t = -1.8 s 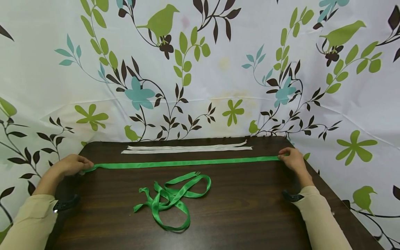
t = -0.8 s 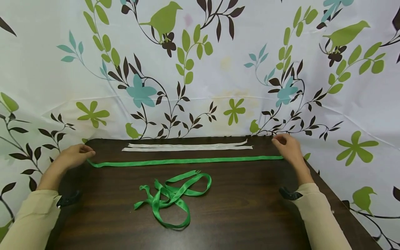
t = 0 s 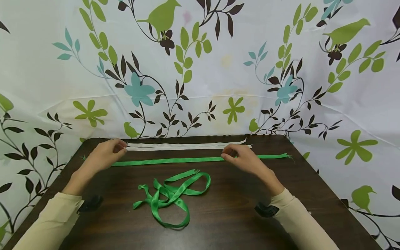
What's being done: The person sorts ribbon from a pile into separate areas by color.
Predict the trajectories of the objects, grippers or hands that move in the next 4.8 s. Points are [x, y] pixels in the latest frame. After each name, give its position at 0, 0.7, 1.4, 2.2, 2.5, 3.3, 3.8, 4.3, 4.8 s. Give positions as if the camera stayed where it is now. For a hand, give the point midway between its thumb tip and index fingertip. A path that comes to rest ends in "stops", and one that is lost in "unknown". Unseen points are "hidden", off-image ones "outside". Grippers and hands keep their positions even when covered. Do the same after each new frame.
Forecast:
green satin ribbon: [191, 181] [191, 181] [189, 177] [188, 175] [190, 175] [189, 171] [193, 162] [196, 156] [194, 149]
left hand: [122, 149] [141, 159] [151, 165] [183, 180] [183, 183] [165, 172] [157, 169] [147, 167] [136, 156]
right hand: [221, 157] [204, 178] [201, 180] [194, 185] [195, 185] [207, 174] [227, 157] [240, 147] [245, 145]

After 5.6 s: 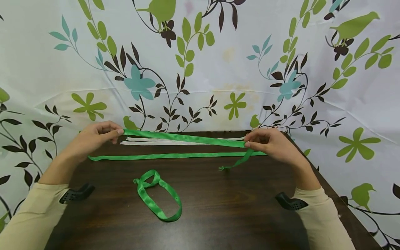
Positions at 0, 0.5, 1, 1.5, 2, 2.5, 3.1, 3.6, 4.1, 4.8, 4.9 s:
green satin ribbon: [190, 139] [187, 139] [186, 140] [186, 144] [186, 153] [185, 153] [185, 156] stops
left hand: [117, 134] [111, 132] [109, 135] [105, 141] [101, 151] [101, 150] [102, 156] [102, 159] [101, 159] [101, 151] [102, 149]
right hand: [246, 144] [248, 147] [257, 145] [261, 147] [264, 151] [264, 155] [266, 156] [265, 156] [265, 156] [264, 148] [263, 147]

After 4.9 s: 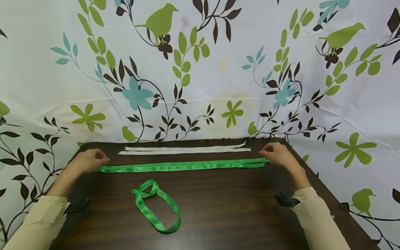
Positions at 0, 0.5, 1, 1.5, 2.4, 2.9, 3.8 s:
green satin ribbon: [158, 226] [158, 226] [158, 226] [158, 226] [161, 229] [163, 229] [179, 205]
left hand: [99, 161] [123, 157] [142, 170] [149, 188] [141, 220] [145, 212] [167, 199]
right hand: [262, 154] [253, 151] [235, 152] [221, 168] [207, 185] [200, 192] [180, 203]

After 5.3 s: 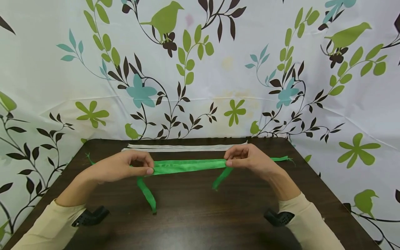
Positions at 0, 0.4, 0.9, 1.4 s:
green satin ribbon: [189, 166] [189, 159] stops
left hand: [147, 173] [138, 165] [131, 161] [124, 165]
right hand: [226, 164] [239, 153] [252, 147] [259, 147]

